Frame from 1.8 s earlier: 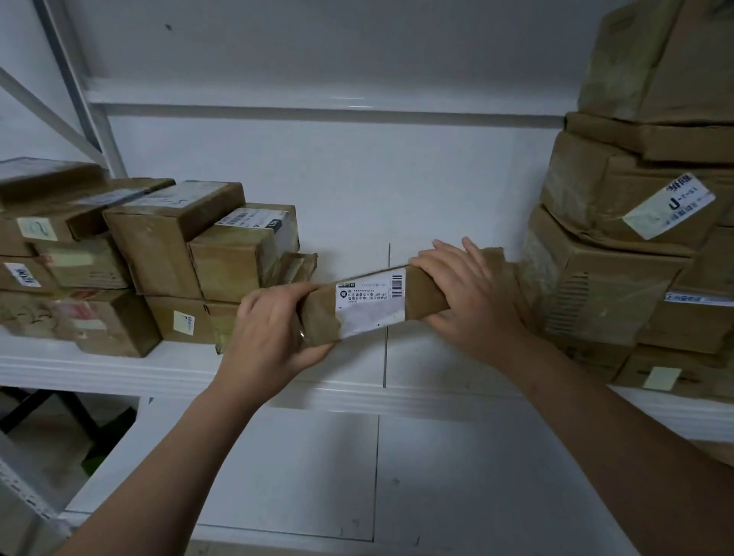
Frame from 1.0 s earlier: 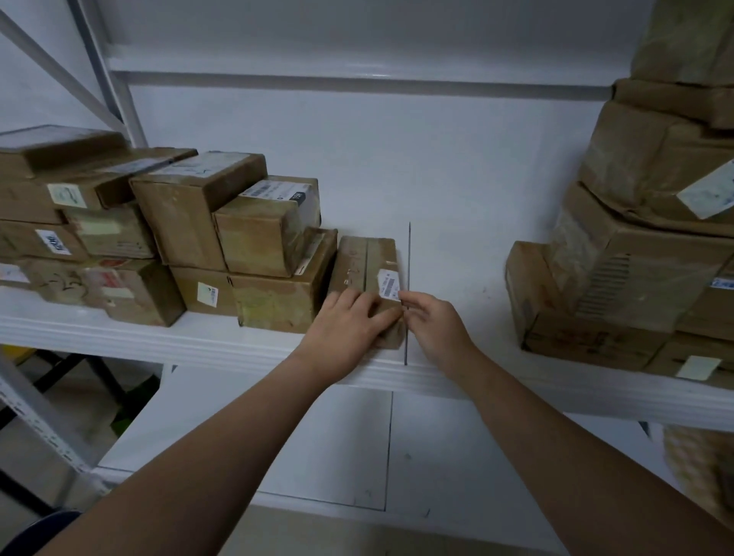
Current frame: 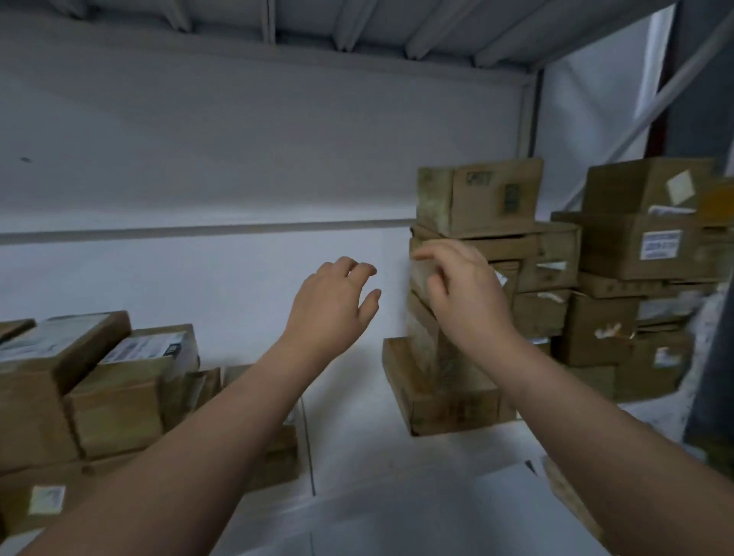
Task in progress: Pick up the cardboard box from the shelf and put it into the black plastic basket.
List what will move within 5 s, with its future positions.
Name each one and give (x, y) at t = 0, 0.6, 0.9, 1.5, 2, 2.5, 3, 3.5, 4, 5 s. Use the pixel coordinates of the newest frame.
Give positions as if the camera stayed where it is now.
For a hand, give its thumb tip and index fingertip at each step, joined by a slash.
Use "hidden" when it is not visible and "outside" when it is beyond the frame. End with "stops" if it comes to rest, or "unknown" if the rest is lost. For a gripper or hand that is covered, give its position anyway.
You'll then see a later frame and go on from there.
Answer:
cardboard box with 220 label: (478, 197) (498, 195) (503, 131) (519, 101) (432, 123) (451, 130) (474, 230) (410, 250) (450, 339) hidden
left hand: (377, 282)/(372, 259) (476, 153)/(449, 150) (469, 149)/(461, 162) (499, 125)/(452, 117) (445, 151)/(353, 128) (472, 155)/(393, 159) (483, 264)/(442, 147) (389, 236)/(359, 200) (408, 315)/(391, 268) unknown
right hand: (438, 270)/(415, 252) (539, 147)/(514, 184) (535, 145)/(538, 149) (477, 190)/(571, 73) (488, 156)/(510, 97) (479, 164)/(492, 159) (487, 233)/(500, 120) (435, 276)/(470, 188) (480, 382)/(538, 267) unknown

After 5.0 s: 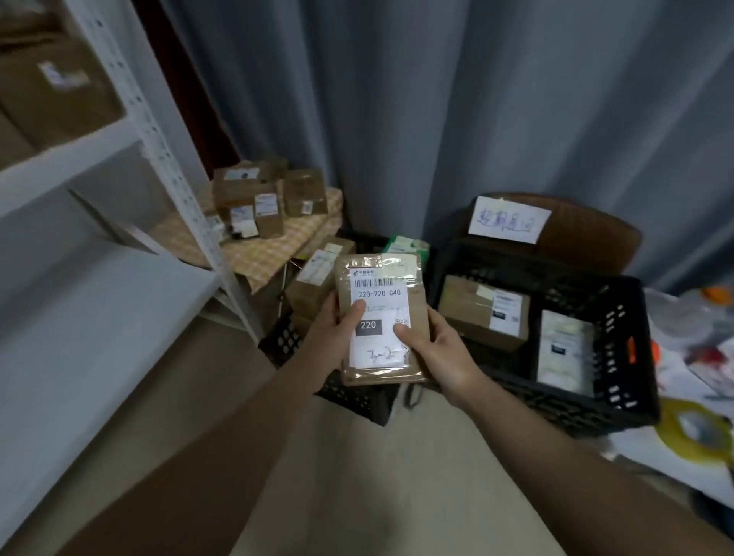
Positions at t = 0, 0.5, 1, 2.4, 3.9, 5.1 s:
cardboard box with 220 label: (382, 319) (436, 305) (496, 301) (452, 341) hidden hidden
left hand: (364, 302)/(362, 287) (425, 290)/(422, 283) (485, 297)/(467, 285) (432, 330)/(432, 323) (106, 171)/(68, 128) outside
right hand: (394, 329)/(402, 303) (449, 306)/(455, 299) (481, 308)/(523, 283) (467, 369)/(450, 341) (205, 140)/(178, 107) outside

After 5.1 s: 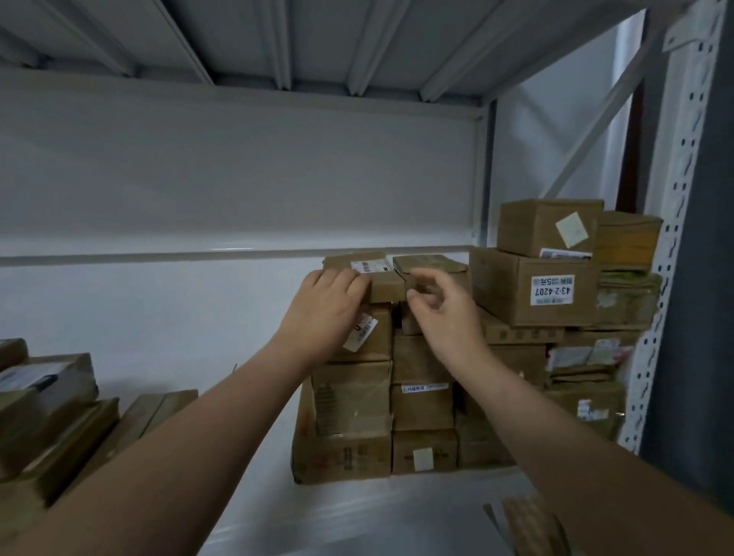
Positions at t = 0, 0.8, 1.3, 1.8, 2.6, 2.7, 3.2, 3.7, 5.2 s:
flat cardboard box with small barcode label: (365, 276) (230, 250) (122, 327) (82, 405) (123, 376) (133, 399) (110, 440) stops
cardboard box with blue-and-white label: (358, 334) (358, 334) (358, 334) (358, 334) (358, 334) (358, 334) (358, 334) (358, 334) (256, 281)
left hand: (360, 305)/(367, 269) (212, 321)/(204, 285) (76, 356)/(91, 326) (38, 376)/(18, 346) (85, 456)/(108, 426) (88, 486)/(123, 442) (93, 492)/(99, 489) (171, 419)/(186, 406) (165, 314)/(182, 311)
right hand: (409, 289)/(408, 266) (254, 270)/(290, 255) (197, 312)/(225, 294) (189, 330)/(205, 361) (167, 378)/(175, 352) (171, 390)/(182, 366) (149, 453)/(146, 442) (235, 382)/(227, 368) (254, 313)/(264, 302)

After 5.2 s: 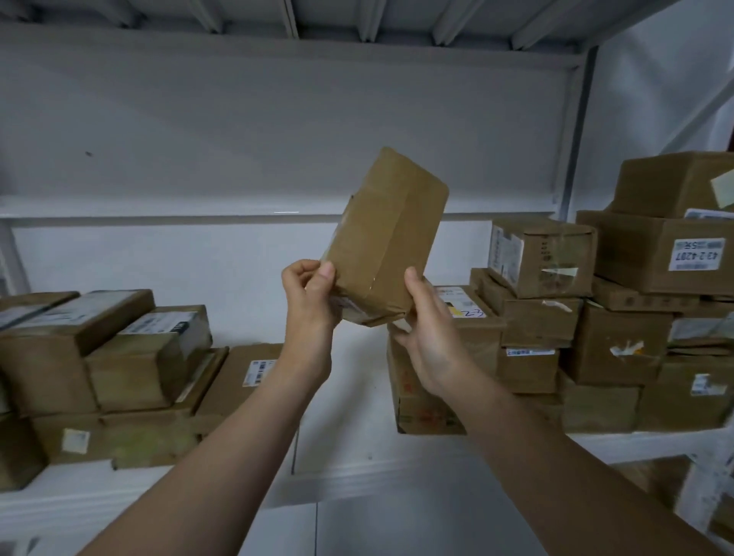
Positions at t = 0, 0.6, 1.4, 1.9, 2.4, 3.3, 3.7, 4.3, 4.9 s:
cardboard box with blue-and-white label: (384, 238) (348, 236) (336, 262) (308, 318) outside hidden hidden hidden hidden
left hand: (334, 264)/(326, 264) (361, 273)/(320, 239) (311, 299)/(286, 248) (288, 364)/(255, 315) outside/(333, 519) unknown
right hand: (396, 267)/(392, 259) (326, 310)/(409, 240) (362, 301)/(378, 259) (334, 365)/(356, 320) outside unknown

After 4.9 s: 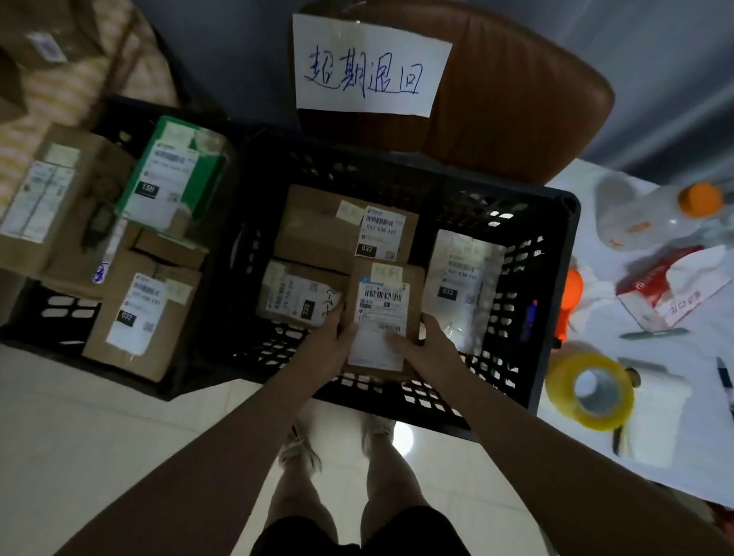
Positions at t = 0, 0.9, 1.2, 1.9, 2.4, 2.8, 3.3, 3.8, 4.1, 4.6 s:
cardboard box with blue-and-white label: (382, 318) (493, 273) (496, 273) (492, 284) hidden hidden hidden hidden hidden hidden
left hand: (359, 320)/(351, 297) (459, 300)/(455, 256) (456, 299)/(447, 280) (231, 318)/(226, 290) outside unknown
right hand: (384, 334)/(406, 316) (481, 323)/(486, 280) (476, 324)/(480, 285) (360, 283)/(364, 274) outside unknown

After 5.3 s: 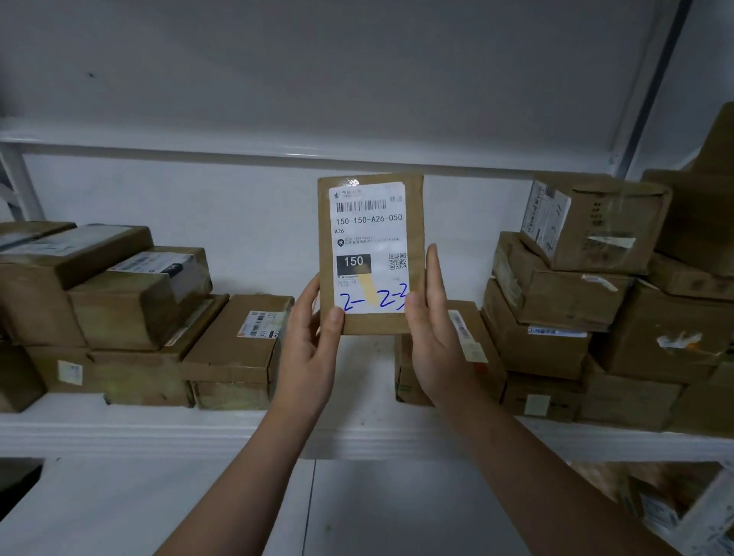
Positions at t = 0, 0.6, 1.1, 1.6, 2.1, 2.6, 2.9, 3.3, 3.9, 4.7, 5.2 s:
cardboard box with 150 label: (372, 254) (243, 286) (237, 295) (239, 291) (227, 295) stops
cardboard box with red print: (450, 353) (450, 353) (450, 353) (450, 353) (450, 353) (436, 344) (420, 350) (387, 364) (385, 375) (435, 372) (417, 348)
left hand: (340, 305)/(328, 271) (193, 298)/(212, 265) (192, 301)/(195, 270) (236, 308)/(239, 277) (402, 397)/(398, 370) (450, 426)/(423, 381) (419, 424)/(388, 378) (399, 415)/(355, 362) (349, 395)/(361, 374) (377, 377)/(371, 335) (360, 360)/(351, 338)
right hand: (406, 292)/(426, 246) (249, 298)/(260, 257) (223, 309)/(251, 259) (301, 315)/(307, 282) (471, 402)/(473, 369) (480, 421)/(487, 367) (453, 422)/(451, 366) (439, 417)/(429, 374) (373, 398)/(419, 389) (545, 343)/(555, 341) (463, 407)/(505, 362)

